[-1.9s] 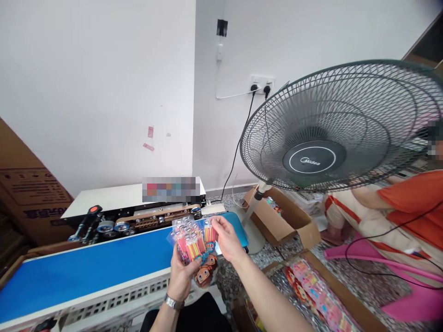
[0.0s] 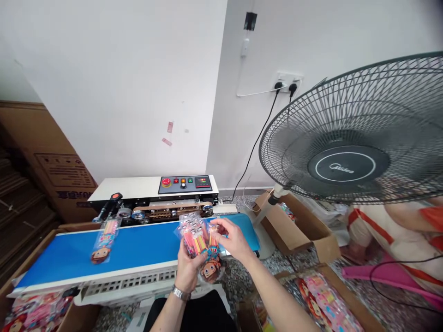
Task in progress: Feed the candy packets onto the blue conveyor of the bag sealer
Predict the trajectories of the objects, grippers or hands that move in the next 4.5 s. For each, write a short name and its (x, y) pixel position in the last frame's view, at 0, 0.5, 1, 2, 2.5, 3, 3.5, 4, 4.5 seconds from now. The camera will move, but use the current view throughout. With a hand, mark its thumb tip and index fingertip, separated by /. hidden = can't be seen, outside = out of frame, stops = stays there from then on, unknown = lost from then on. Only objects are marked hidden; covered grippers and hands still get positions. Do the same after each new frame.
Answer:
stack of blue candy packets: (197, 243) (195, 243) (193, 243) (192, 243) (196, 244) (191, 240) (188, 240) (193, 242) (193, 245)
blue candy packet: (213, 242) (212, 241) (226, 230) (138, 238) (138, 238) hidden hidden hidden hidden
blue candy packet: hidden hidden hidden (223, 229) (189, 232) (149, 236) (149, 236) hidden hidden
blue candy packet: hidden hidden hidden hidden hidden (210, 245) (223, 228) (189, 232) (143, 238)
left hand: (207, 251)/(194, 234) (205, 251)/(192, 234) (201, 248)/(188, 233) (201, 248)/(188, 234) (204, 248)/(190, 233) (200, 245)/(191, 233) (196, 243)/(185, 234) (201, 246)/(190, 234) (204, 249)/(192, 235)
right hand: (213, 232)/(210, 226) (214, 233)/(213, 224) (226, 216)/(226, 218) (228, 215)/(225, 218) (204, 234)/(206, 223) (208, 235)/(208, 230) (221, 219)/(225, 214) (205, 227)/(203, 217) (206, 240)/(203, 234)

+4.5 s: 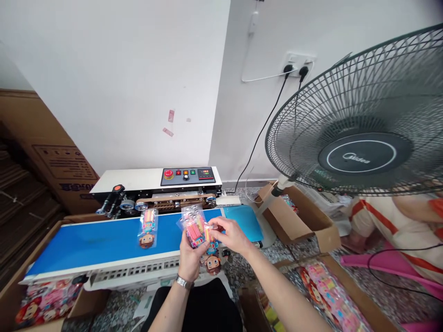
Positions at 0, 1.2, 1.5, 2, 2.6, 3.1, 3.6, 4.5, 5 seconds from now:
blue candy packet: (211, 244) (169, 230) (159, 227) (159, 227) hidden hidden hidden hidden hidden
blue candy packet: hidden hidden (224, 222) (218, 231) (223, 219) (178, 218) (178, 218) hidden hidden
blue candy packet: hidden hidden (217, 223) (210, 232) (204, 232) (224, 219) (206, 220) stops
blue candy packet: hidden hidden hidden hidden hidden hidden hidden (219, 218) (174, 223)
left hand: (208, 239)/(196, 226) (203, 235)/(195, 223) (200, 233)/(192, 225) stops
right hand: (211, 231)/(207, 225) (208, 221)/(208, 225) (226, 209)/(225, 213) (221, 218)/(220, 220) (226, 205)/(224, 208) (225, 211)/(224, 212) (210, 212)/(210, 209) (223, 204)/(221, 205) (225, 205)/(222, 207)

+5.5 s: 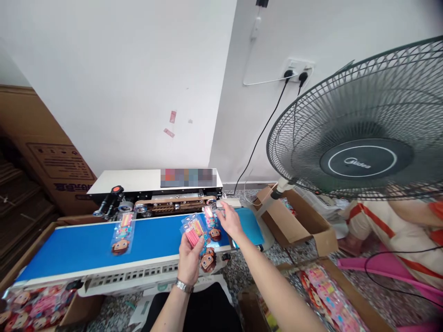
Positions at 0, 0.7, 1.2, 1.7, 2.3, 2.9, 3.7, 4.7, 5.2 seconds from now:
blue candy packet: (213, 224) (143, 232) (143, 232) hidden hidden hidden hidden hidden hidden
blue candy packet: hidden (226, 224) (204, 224) (204, 224) (204, 224) hidden hidden hidden hidden
blue candy packet: hidden hidden (202, 247) (223, 224) (208, 244) (224, 223) (184, 231) hidden hidden
left hand: (203, 237)/(198, 229) (203, 237)/(199, 230) (197, 234)/(200, 230) (199, 235)/(198, 225) (206, 240)/(205, 236) (203, 238)/(202, 232) (216, 252)/(213, 246) unknown
right hand: (217, 212)/(217, 206) (226, 211)/(225, 214) (210, 219)/(210, 211) (222, 218)/(224, 212) (213, 231)/(215, 217) (225, 211)/(227, 207) (316, 279)/(312, 269) outside outside

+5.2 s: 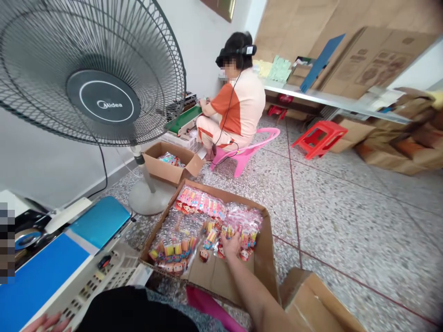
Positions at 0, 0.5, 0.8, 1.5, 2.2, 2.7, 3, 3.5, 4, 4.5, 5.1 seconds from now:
stack of pink candy packets: (232, 232) (217, 237) (202, 242) (91, 269) outside (4, 331) outside outside outside outside outside
pink candy packet: hidden hidden hidden hidden (70, 244) (52, 252) outside outside outside hidden hidden
pink candy packet: hidden hidden hidden hidden hidden hidden hidden (5, 309) (7, 315) (51, 259) outside

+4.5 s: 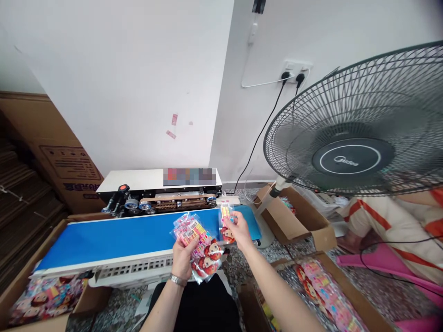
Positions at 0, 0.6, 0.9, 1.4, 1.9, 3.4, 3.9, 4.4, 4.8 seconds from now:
pink candy packet: (226, 224) (194, 216) (194, 216) (194, 216) (194, 216) hidden hidden hidden hidden
pink candy packet: hidden hidden (223, 222) (199, 217) (199, 217) hidden hidden hidden hidden
pink candy packet: hidden hidden hidden hidden hidden (213, 240) (215, 214) (172, 224) (172, 224)
pink candy packet: hidden hidden hidden hidden hidden hidden hidden (210, 231) (225, 216)
right hand: (224, 217)/(227, 215) (207, 232)/(207, 227) (221, 215)/(224, 212) (202, 237)/(203, 222) (209, 238)/(210, 233) (214, 235)/(214, 233) (218, 210)/(219, 206) (214, 220)/(211, 223) (228, 207)/(226, 210)

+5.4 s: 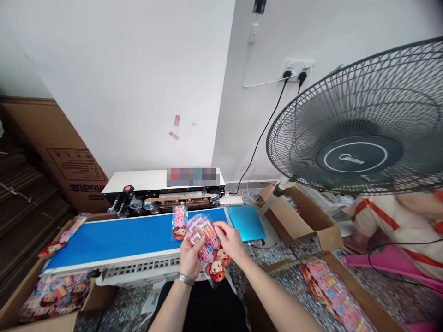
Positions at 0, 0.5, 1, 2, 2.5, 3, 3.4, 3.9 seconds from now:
stack of pink candy packets: (203, 247) (202, 246) (204, 245) (209, 257) (206, 254) hidden hidden hidden
pink candy packet: (214, 241) (225, 224) (208, 216) (208, 216) hidden hidden hidden hidden
pink candy packet: hidden hidden hidden (209, 236) (208, 240) (229, 216) (205, 219) (205, 219)
pink candy packet: hidden hidden hidden hidden hidden (209, 255) (210, 251) (229, 222)
left hand: (204, 237)/(199, 228) (201, 236)/(195, 230) (203, 236)/(198, 228) (209, 240)/(206, 234) (205, 237)/(203, 230) (206, 235)/(202, 232) (201, 232)/(202, 228) (196, 231)/(196, 224)
right hand: (215, 228)/(211, 227) (227, 214)/(227, 216) (211, 221)/(211, 216) (207, 235)/(202, 222) (210, 231)/(210, 229) (227, 205)/(226, 206) (211, 224)/(211, 213) (227, 217)/(229, 213)

